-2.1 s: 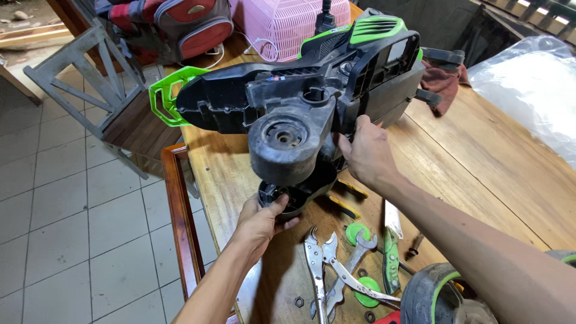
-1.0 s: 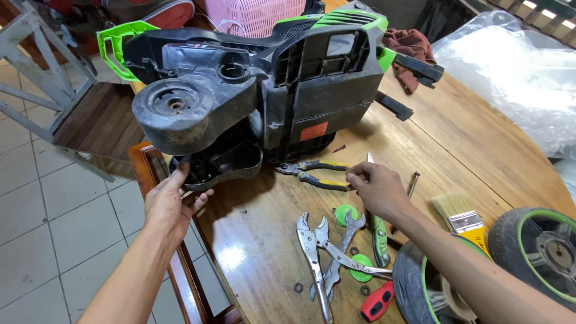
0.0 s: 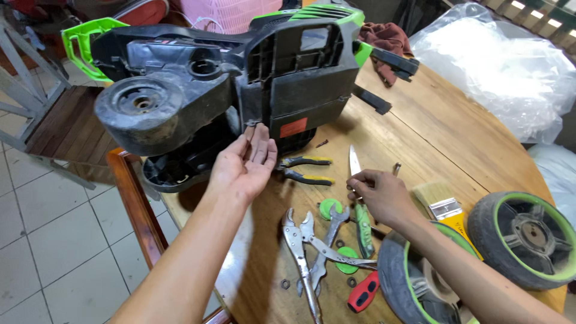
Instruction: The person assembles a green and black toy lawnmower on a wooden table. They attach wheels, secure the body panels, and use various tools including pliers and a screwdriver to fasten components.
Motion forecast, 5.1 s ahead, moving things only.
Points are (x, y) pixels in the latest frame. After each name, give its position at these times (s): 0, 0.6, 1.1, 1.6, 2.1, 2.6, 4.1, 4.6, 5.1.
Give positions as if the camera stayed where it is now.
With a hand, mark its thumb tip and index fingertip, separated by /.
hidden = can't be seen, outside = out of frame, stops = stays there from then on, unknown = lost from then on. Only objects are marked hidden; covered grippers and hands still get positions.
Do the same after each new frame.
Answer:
green and black plastic toy vehicle body: (252, 86) (254, 84) (257, 81) (254, 83) (241, 84) (229, 81) stops
left hand: (242, 134)/(250, 126) (265, 123)/(269, 121) (282, 97)/(281, 92) (280, 113)/(281, 106) (273, 112)/(273, 102) (238, 115)/(224, 110) (322, 129)/(246, 120) (316, 118)/(245, 115) (307, 126)/(237, 113)
right hand: (352, 181)/(352, 183) (371, 155)/(364, 158) (372, 105)/(365, 114) (361, 67)/(358, 79) (353, 57)/(354, 63) (343, 71)/(340, 86) (390, 126)/(418, 126) (387, 124)/(394, 115) (385, 141)/(393, 125)

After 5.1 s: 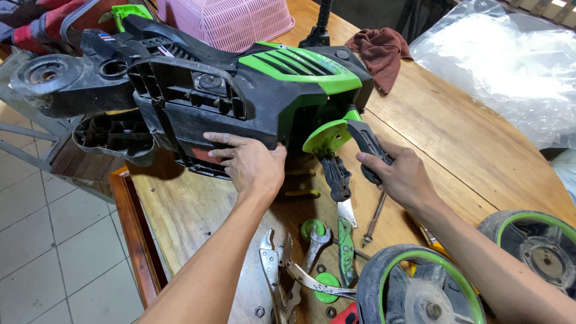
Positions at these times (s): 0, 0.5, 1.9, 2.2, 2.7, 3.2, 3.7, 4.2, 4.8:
yellow and gray handled pliers: (295, 182) (295, 182) (271, 198) (270, 204) (322, 184) (346, 192) (349, 175) (352, 169) (346, 152)
left hand: (280, 143)/(202, 134) (282, 158)/(212, 144) (282, 207)/(281, 195) (281, 208)/(273, 208) (306, 188)/(303, 192) (291, 147)/(313, 176) (299, 134)/(337, 177) (306, 131)/(327, 141) (315, 140)/(326, 148)
right hand: (359, 158)/(372, 138) (354, 155)/(380, 146) (368, 178)/(366, 186) (354, 190)/(351, 197) (343, 181)/(310, 206) (344, 192)/(323, 193) (344, 181)/(328, 182) (348, 177)/(332, 176) (350, 154)/(339, 161)

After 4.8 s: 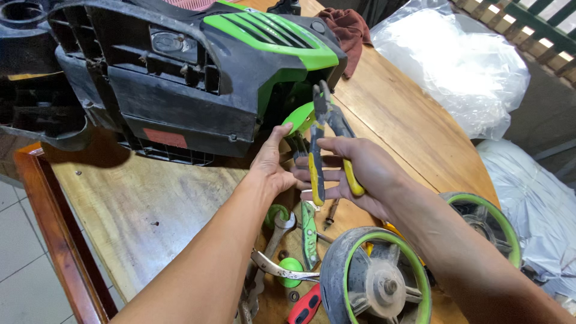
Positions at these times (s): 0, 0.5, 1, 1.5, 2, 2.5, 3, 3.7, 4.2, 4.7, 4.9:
green and black plastic toy vehicle body: (160, 70) (161, 78) (165, 72) (165, 74) (167, 71) (165, 73) (165, 72) (163, 73) (166, 75) (169, 79) (169, 79)
yellow and gray handled pliers: (327, 137) (316, 128) (301, 128) (296, 128) (291, 129) (289, 132) (288, 131) (292, 126) (281, 143) (280, 151) (278, 155)
left hand: (289, 123)/(298, 132) (284, 128)/(301, 140) (283, 134)/(299, 137) (286, 145)/(295, 148) (279, 138)/(300, 146) (278, 146)/(298, 152) (280, 145)/(299, 150) (270, 138)/(301, 142) (280, 144)/(305, 144) (264, 151)/(284, 155) (266, 147)/(277, 156)
right hand: (330, 139)/(316, 146) (314, 114)/(302, 127) (303, 111)/(296, 124) (295, 108)/(288, 126) (297, 107)/(290, 122) (292, 109)/(291, 121) (294, 108)/(281, 125) (298, 105)/(288, 125) (272, 121)/(274, 143) (271, 127)/(275, 147) (272, 121)/(271, 142)

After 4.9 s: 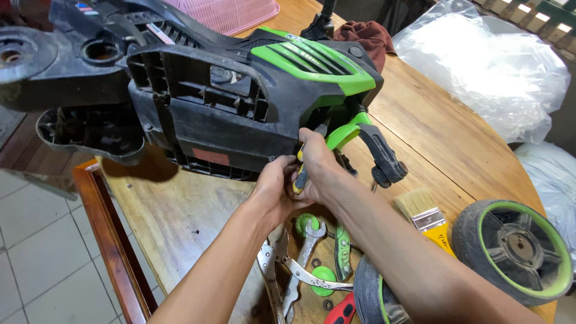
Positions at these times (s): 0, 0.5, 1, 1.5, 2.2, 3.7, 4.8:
yellow and gray handled pliers: (303, 164) (295, 167) (307, 210) (317, 228) stops
left hand: (291, 156)/(302, 165) (286, 170)/(298, 173) (286, 179)/(292, 185) (306, 164)/(303, 154) (329, 145)/(327, 126) (327, 159)/(329, 146) (325, 163)/(330, 151)
right hand: (296, 132)/(296, 152) (288, 144)/(288, 157) (309, 224)/(318, 198) (334, 182)/(337, 174) (336, 115)/(339, 115) (333, 128)/(352, 122) (333, 124)/(346, 126)

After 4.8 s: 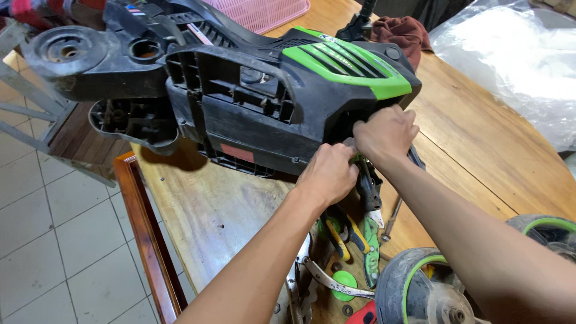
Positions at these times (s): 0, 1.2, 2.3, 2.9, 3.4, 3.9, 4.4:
yellow and gray handled pliers: (343, 230) (343, 230) (339, 212) (379, 218) (419, 214) (443, 189) (450, 183)
left hand: (350, 168)/(356, 155) (326, 167)/(354, 141) (327, 168)/(355, 144) (330, 171)/(357, 148) (327, 175)/(355, 145) (349, 160)/(352, 146) (340, 163)/(346, 150)
right hand: (360, 126)/(374, 129) (347, 210)/(356, 193) (337, 221)/(352, 215) (373, 215)/(362, 222) (414, 209)/(395, 213) (429, 191)/(425, 204) (435, 198)/(432, 200)

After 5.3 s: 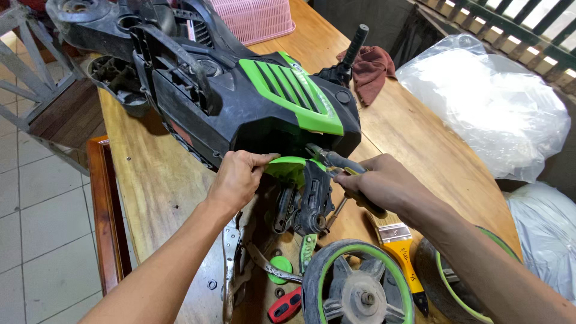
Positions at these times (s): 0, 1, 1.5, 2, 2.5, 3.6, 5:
green and black plastic toy vehicle body: (205, 90) (203, 87) (203, 90) (202, 87) (205, 90) (206, 90) (217, 91)
yellow and gray handled pliers: (347, 171) (340, 167) (337, 158) (334, 160) (335, 162) (343, 202) (342, 211)
left hand: (263, 163)/(277, 150) (262, 167)/(275, 154) (261, 167)/(275, 153) (257, 169)/(273, 153) (254, 175)/(269, 155) (245, 145)/(251, 150) (253, 144)/(256, 151)
right hand: (339, 178)/(349, 198) (334, 171)/(341, 179) (324, 159)/(330, 163) (320, 159)/(328, 172) (334, 176)/(338, 181) (338, 217)/(349, 216) (340, 199)/(343, 199)

